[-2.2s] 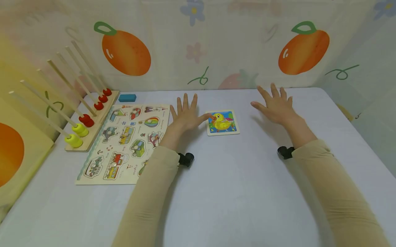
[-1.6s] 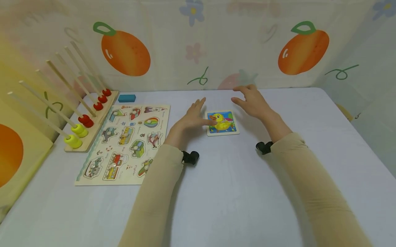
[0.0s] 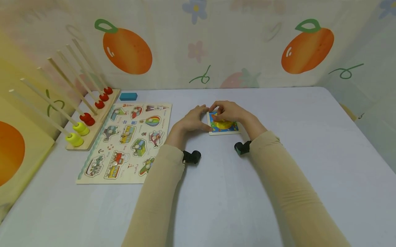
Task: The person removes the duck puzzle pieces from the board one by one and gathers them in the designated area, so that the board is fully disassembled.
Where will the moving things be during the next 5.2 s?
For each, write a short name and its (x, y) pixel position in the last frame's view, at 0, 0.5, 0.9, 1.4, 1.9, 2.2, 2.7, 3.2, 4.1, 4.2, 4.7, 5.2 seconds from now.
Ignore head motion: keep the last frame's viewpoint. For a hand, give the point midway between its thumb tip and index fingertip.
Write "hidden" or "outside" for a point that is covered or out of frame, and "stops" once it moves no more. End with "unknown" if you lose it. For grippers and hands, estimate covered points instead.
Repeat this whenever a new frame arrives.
blue puzzle piece with orange beak: (213, 115) (213, 115) (213, 115) (213, 115) (213, 115) (213, 115) (214, 115) (214, 115) (215, 113) (215, 113) (215, 112) (226, 107)

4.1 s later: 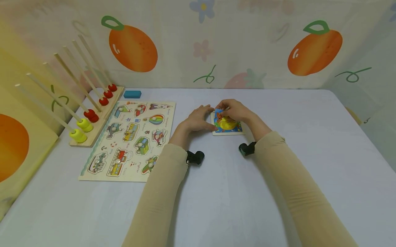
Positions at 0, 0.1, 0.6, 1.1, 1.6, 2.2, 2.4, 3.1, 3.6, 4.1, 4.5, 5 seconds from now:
blue puzzle piece with orange beak: (219, 113) (219, 113) (219, 112) (230, 108) (247, 106) (264, 104) (265, 104) (265, 106) stops
right hand: (215, 112) (215, 112) (215, 110) (227, 104) (243, 101) (259, 101) (262, 102) (263, 105) (262, 106) (262, 105) (262, 101) (253, 99)

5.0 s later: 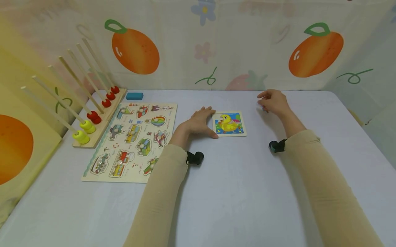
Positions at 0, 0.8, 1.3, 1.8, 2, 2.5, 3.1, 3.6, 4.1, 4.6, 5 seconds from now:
right hand: (254, 100) (233, 107) (225, 113) (222, 117) (221, 117) (220, 118) (221, 118) (221, 118) (223, 114) stops

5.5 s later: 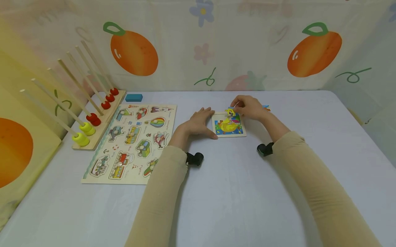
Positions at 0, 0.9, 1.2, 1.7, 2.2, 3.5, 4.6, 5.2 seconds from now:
puzzle piece with yellow duck head: (231, 112) (258, 103) (270, 101) (280, 105) (280, 107) (278, 108) hidden (280, 108)
right hand: (229, 109) (256, 100) (268, 99) (277, 103) (280, 105) (278, 107) (246, 101) (232, 114)

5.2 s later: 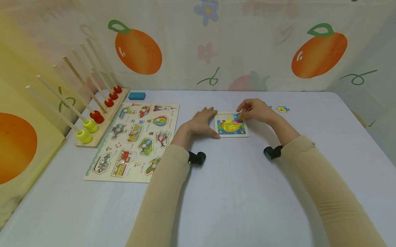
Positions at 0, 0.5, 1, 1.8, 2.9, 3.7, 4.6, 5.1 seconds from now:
blue corner puzzle piece with green patch: (238, 117) (237, 118) (237, 118) (238, 118) (239, 114) (248, 108) (273, 102) (290, 100)
right hand: (235, 114) (232, 119) (231, 120) (232, 120) (234, 114) (244, 107) (268, 100) (287, 98)

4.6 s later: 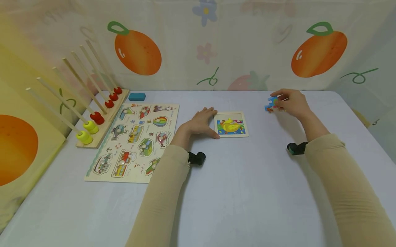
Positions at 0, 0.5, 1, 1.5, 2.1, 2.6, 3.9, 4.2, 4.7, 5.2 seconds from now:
blue corner puzzle piece with green patch: (273, 102) (290, 99) (295, 103) (297, 108) (295, 109) stops
right hand: (268, 99) (287, 97) (293, 100) (296, 105) (295, 107) (296, 102) (263, 96) (253, 98) (240, 102) (229, 106)

